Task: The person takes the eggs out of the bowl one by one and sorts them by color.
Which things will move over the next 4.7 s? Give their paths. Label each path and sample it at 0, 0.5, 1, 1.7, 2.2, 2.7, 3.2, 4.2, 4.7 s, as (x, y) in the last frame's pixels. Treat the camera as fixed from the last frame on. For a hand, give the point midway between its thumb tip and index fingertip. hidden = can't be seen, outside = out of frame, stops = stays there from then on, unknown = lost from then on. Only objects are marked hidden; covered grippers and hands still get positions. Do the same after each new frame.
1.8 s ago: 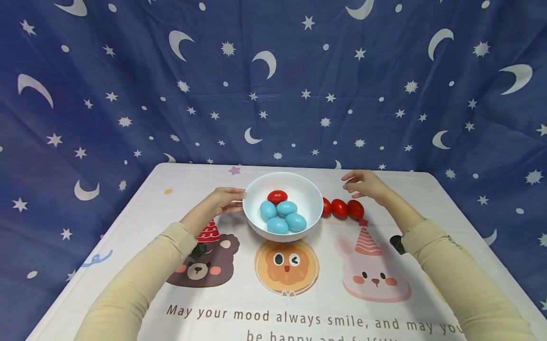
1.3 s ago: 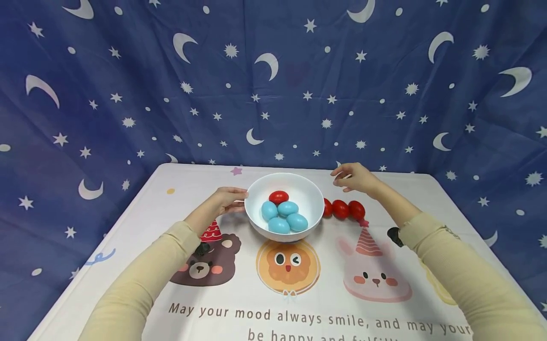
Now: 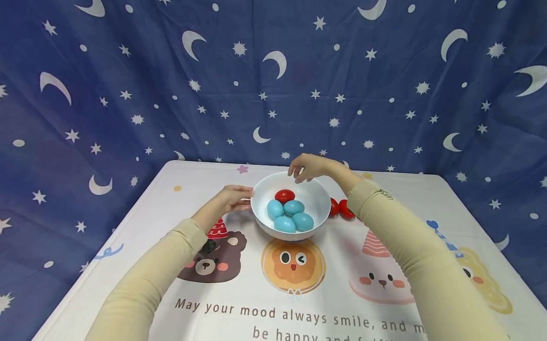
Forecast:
red egg: (285, 196) (285, 196) (284, 196) (285, 193) (289, 191) (301, 187) (326, 189) (373, 202) (387, 207)
right hand: (291, 180) (279, 184) (279, 196) (281, 193) (285, 190) (298, 184) (323, 185) (371, 198) (384, 202)

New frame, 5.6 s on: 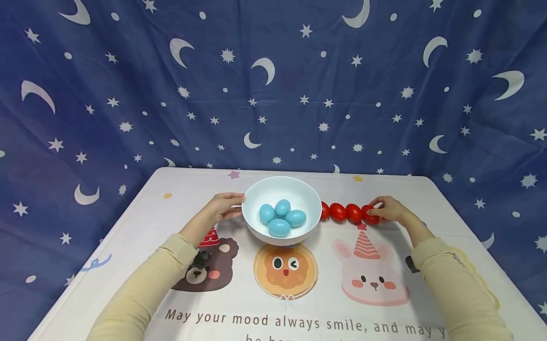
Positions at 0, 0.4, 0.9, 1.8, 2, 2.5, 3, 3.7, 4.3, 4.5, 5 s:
right hand: (368, 210) (367, 210) (367, 209) (369, 202) (370, 199) (364, 193) (346, 188) (318, 186) (296, 202) (294, 207) (293, 214)

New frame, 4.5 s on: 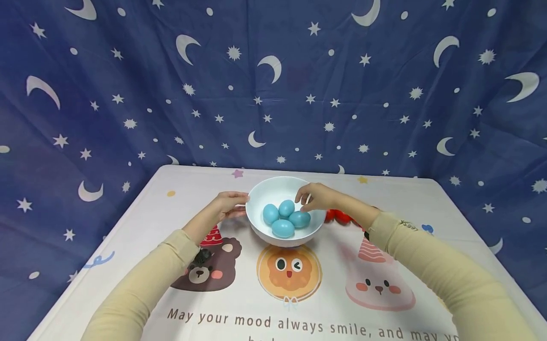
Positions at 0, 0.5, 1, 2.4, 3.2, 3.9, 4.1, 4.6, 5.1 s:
light blue egg: (299, 219) (299, 219) (298, 220) (302, 213) (314, 203) (331, 208) (334, 213) (338, 221) (333, 226)
right hand: (299, 208) (297, 215) (296, 219) (301, 211) (312, 202) (329, 205) (333, 209) (336, 218) (330, 223)

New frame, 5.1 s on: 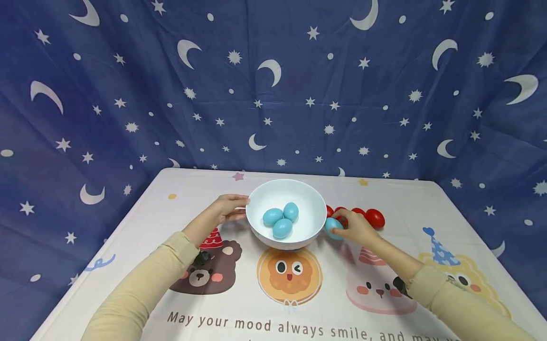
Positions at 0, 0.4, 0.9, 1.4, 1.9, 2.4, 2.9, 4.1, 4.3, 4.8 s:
right hand: (330, 225) (326, 227) (322, 229) (323, 228) (328, 226) (332, 218) (323, 210) (293, 197) (292, 197) (288, 205)

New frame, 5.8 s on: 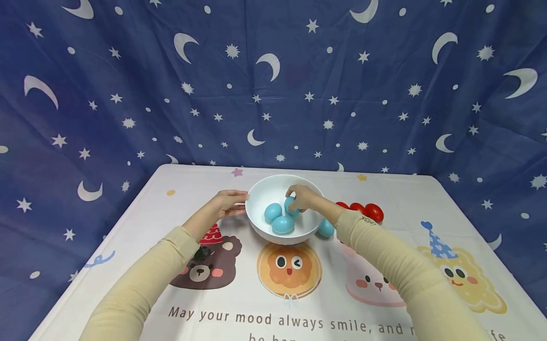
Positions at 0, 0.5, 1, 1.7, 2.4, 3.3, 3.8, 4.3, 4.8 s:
light blue egg: (291, 207) (293, 200) (302, 195) (327, 202) (339, 219) (342, 227) stops
right hand: (287, 204) (288, 198) (298, 193) (324, 200) (336, 216) (337, 223) (336, 225) (337, 220) (335, 206)

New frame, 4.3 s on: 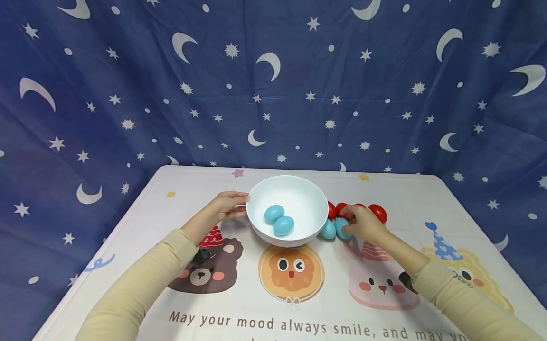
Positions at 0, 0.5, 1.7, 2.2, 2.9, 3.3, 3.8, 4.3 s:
right hand: (340, 221) (337, 208) (297, 205) (287, 214) (280, 223) (279, 229) stops

